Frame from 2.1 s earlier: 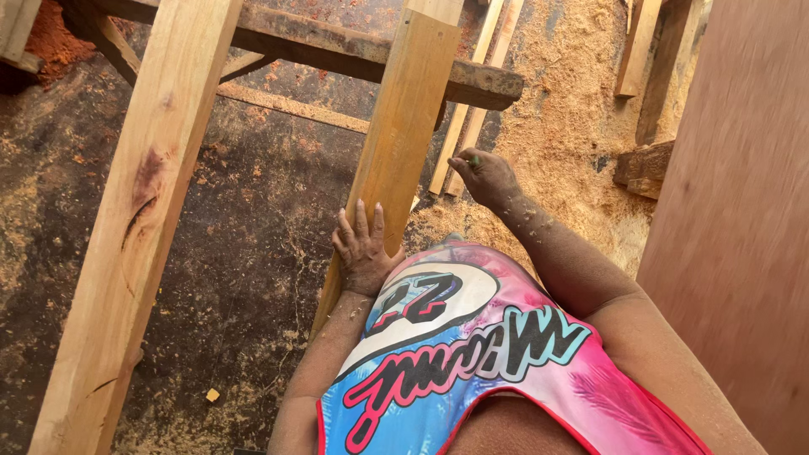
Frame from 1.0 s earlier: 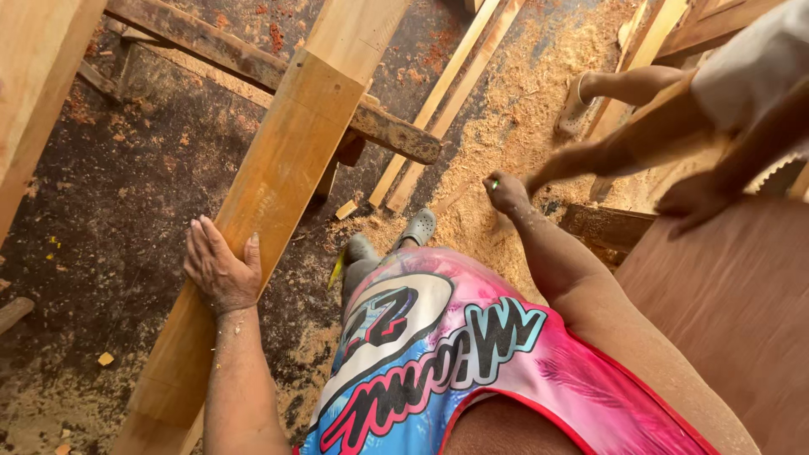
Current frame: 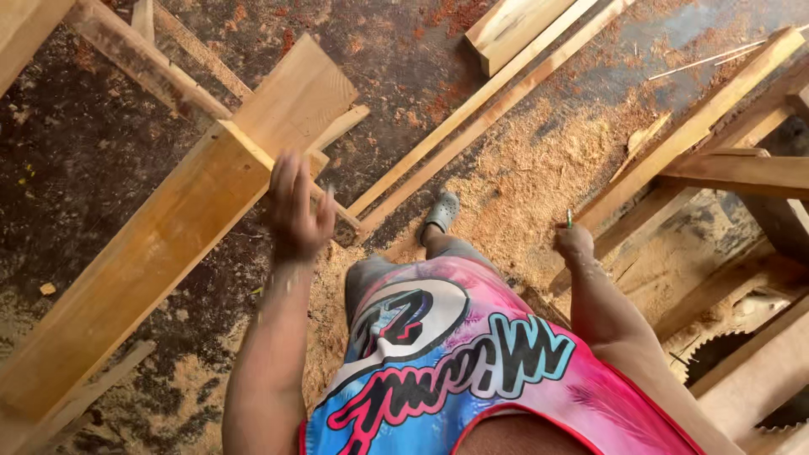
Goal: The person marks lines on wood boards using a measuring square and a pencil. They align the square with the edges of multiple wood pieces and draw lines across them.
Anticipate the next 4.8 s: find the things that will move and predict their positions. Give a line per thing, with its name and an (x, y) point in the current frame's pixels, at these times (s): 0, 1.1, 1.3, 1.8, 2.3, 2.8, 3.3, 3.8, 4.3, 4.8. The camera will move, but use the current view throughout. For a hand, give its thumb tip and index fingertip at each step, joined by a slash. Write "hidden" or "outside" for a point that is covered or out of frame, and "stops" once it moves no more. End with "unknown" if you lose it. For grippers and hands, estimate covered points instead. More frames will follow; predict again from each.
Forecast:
green pencil: (569, 219) outside outside (570, 5) (597, 98) (515, 141) (436, 214) (435, 214) (387, 64) outside
short pale wooden board: (528, 28) (528, 28) (510, 22) (553, 8) (579, 109) (490, 168) (435, 233) (415, 242) (331, 143) (298, 55)
left hand: (324, 190)/(303, 162) (282, 59)/(250, 56) (298, 73)/(274, 73) (288, 81)/(276, 85) (256, 130)/(242, 124) (428, 254)/(417, 263) (430, 298)/(417, 275) (414, 297)/(403, 270) (399, 307)/(397, 299) (248, 250)/(238, 259)
right hand: (551, 221)/(551, 235) outside outside outside/(560, 3) (581, 101)/(597, 100) (519, 153)/(507, 140) (451, 226)/(427, 215) (444, 229)/(428, 214) (390, 104)/(369, 90) (331, 39)/(309, 17)

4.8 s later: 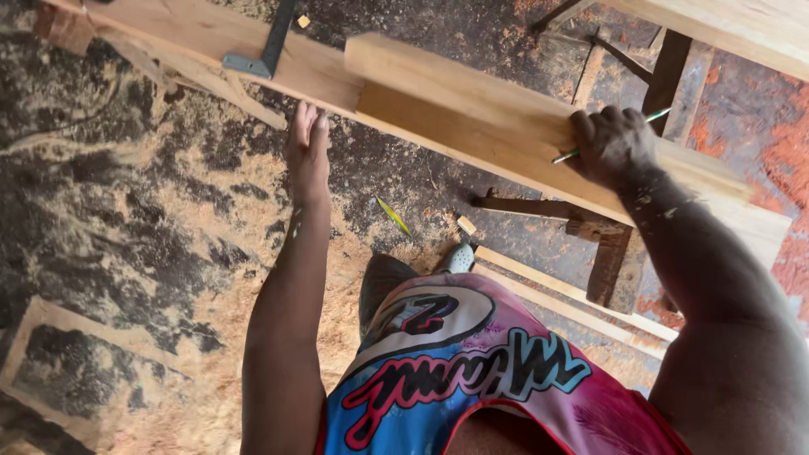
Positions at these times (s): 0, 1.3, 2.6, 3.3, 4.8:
green pencil: (612, 135) (673, 208) (673, 220) (676, 209) (618, 197)
short pale wooden board: (537, 120) (507, 116) (505, 122) (536, 121) (467, 101)
short yellow-brown wooden board: (506, 149) hidden hidden (522, 154) (460, 137)
left hand: (320, 112)/(299, 97) (356, 50)/(336, 24) (339, 79)/(328, 34) (360, 93)/(352, 69) (315, 79)/(295, 58)
right hand: (563, 151)/(579, 125) (669, 196)/(665, 200) (665, 232)/(689, 205) (651, 207)/(669, 197) (603, 194)/(624, 180)

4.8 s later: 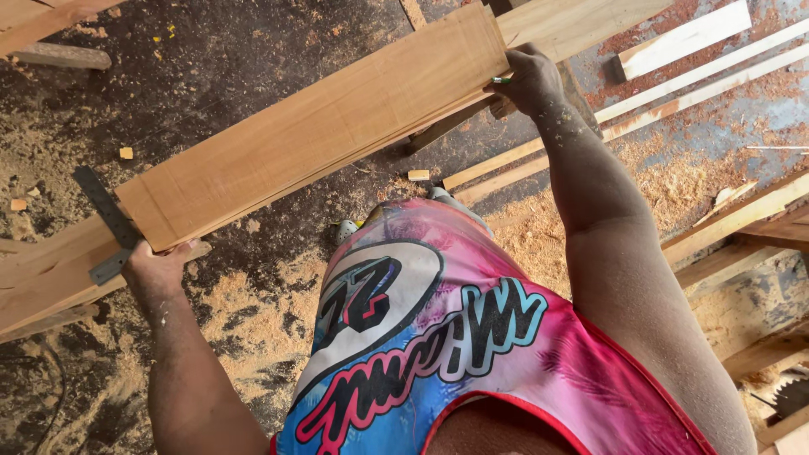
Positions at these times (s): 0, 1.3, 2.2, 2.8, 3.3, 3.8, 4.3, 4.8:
green pencil: (502, 80) (546, 173) (525, 189) (549, 176) (543, 96) (555, 85) (502, 88) (510, 67)
short pale wooden board: (316, 129) (354, 116) (354, 116) (354, 116) (354, 116) (354, 116) (325, 105) (303, 128)
short yellow-brown wooden board: (335, 167) hidden hidden (313, 166) stops
metal try square: (114, 227) (114, 227) (147, 226) (155, 196) (233, 175) (43, 315) (123, 225) (107, 217)
left hand: (194, 241)/(166, 242) (129, 283)/(102, 272) (176, 236)/(169, 229) (142, 225)/(128, 224) (217, 211)/(208, 199) (92, 277)/(81, 277) (155, 217)/(144, 220) (145, 217)/(126, 215)
right hand: (488, 90)/(493, 62) (534, 176)/(532, 169) (511, 195)/(511, 185) (545, 166)/(539, 170) (537, 79)/(536, 67) (531, 71)/(533, 56) (490, 94)/(492, 60) (477, 98)/(487, 73)

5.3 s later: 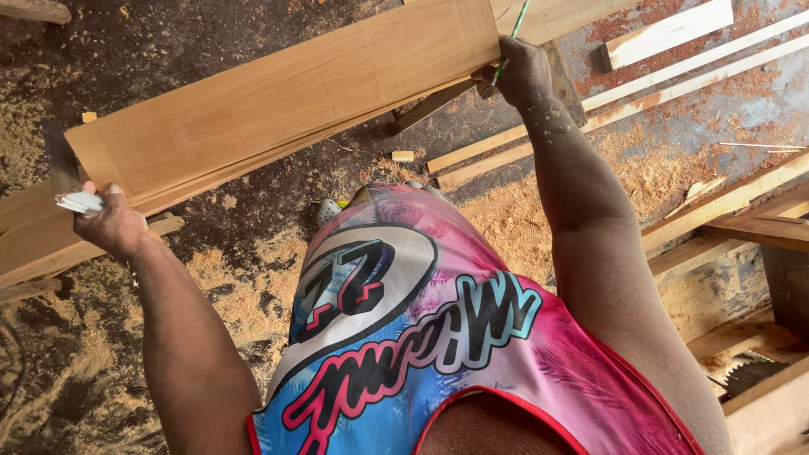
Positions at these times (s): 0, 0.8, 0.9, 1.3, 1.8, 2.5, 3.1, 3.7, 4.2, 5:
green pencil: (511, 40) (514, 48) (514, 49) (513, 50) (512, 43) (524, 19) (564, 53) (577, 103) (509, 66) (555, 143)
short pale wooden board: (291, 95) (290, 95) (287, 93) (284, 92) (284, 90) (315, 80) (316, 115) stops
metal try square: (68, 179) (63, 180) (62, 182) (58, 181) (60, 181) (134, 179) (65, 204) (295, 86) (253, 39) (424, 126)
left hand: (111, 194)/(92, 189) (94, 189)/(76, 190) (91, 192)/(76, 200) (84, 191)/(79, 202) (93, 190)/(85, 201) (154, 182)/(164, 188) (113, 217)/(96, 209) (300, 112)/(299, 109) (259, 70)/(255, 65) (412, 138)/(399, 132)
right hand: (475, 75)/(482, 53) (476, 82)/(484, 51) (475, 81)/(484, 51) (472, 79)/(483, 50) (483, 65)/(484, 44) (488, 56)/(491, 28) (545, 74)/(559, 25) (562, 126)/(598, 104) (498, 91)/(488, 80) (547, 159)/(543, 148)

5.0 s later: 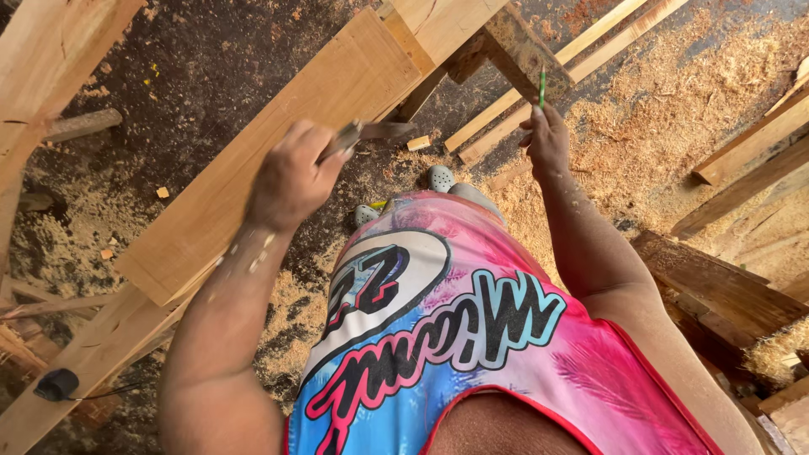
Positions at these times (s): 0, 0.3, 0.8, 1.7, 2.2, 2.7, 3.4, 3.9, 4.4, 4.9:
green pencil: (542, 91) (498, 107) (467, 118) (462, 125) (424, 115) (418, 118) (423, 117) (434, 115) (453, 117) (239, 298)
metal try square: (360, 133) (385, 104) (386, 100) (385, 103) (384, 106) (382, 111) (384, 110) (382, 108) (309, 212) (269, 302)
left hand: (346, 151)/(332, 148) (375, 116)/(361, 111) (373, 119)/(364, 111) (372, 122)/(364, 114) (371, 123)/(363, 116) (372, 127)/(365, 121) (374, 127)/(367, 121) (371, 124)/(364, 120) (315, 216)/(319, 217) (279, 300)/(256, 303)
right hand: (535, 111)/(532, 99) (504, 128)/(497, 123) (477, 138)/(470, 143) (472, 145)/(464, 147) (439, 129)/(428, 118) (435, 126)/(424, 119) (438, 126)/(430, 120) (450, 119)/(432, 107) (441, 127)/(432, 122) (252, 311)/(257, 298)

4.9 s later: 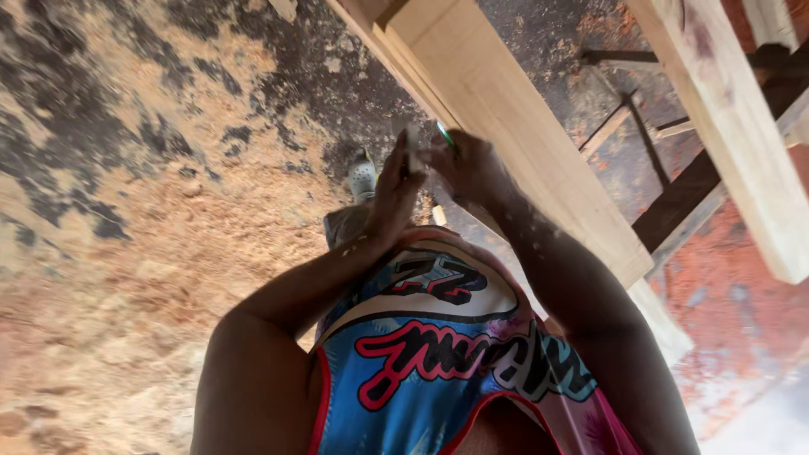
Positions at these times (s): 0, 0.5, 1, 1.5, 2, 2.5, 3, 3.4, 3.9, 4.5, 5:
green pencil: (445, 135) (443, 121) (450, 112) (400, 111) (405, 112) (405, 112) (388, 50) (328, 98) (318, 117) (443, 54) (560, 166)
metal try square: (413, 152) (416, 142) (414, 125) (377, 118) (388, 116) (386, 115) (397, 116) (398, 121) (404, 127) (396, 140) (316, 135)
left hand: (425, 171)/(404, 129) (340, 82)/(342, 65) (359, 41)/(368, 36) (429, 157)/(375, 128) (442, 140)/(386, 121) (437, 141)/(382, 118) (441, 137)/(381, 119) (427, 130)/(374, 109) (426, 128)/(379, 109) (413, 157)/(395, 145) (317, 185)/(314, 172)
right hand: (432, 152)/(435, 151) (430, 137)/(449, 140) (432, 123)/(454, 127) (397, 116)/(414, 114) (398, 122)/(415, 119) (398, 121)/(414, 119) (369, 50)/(382, 60) (329, 113)/(349, 100) (331, 119)/(340, 108) (423, 63)/(421, 60) (546, 156)/(544, 152)

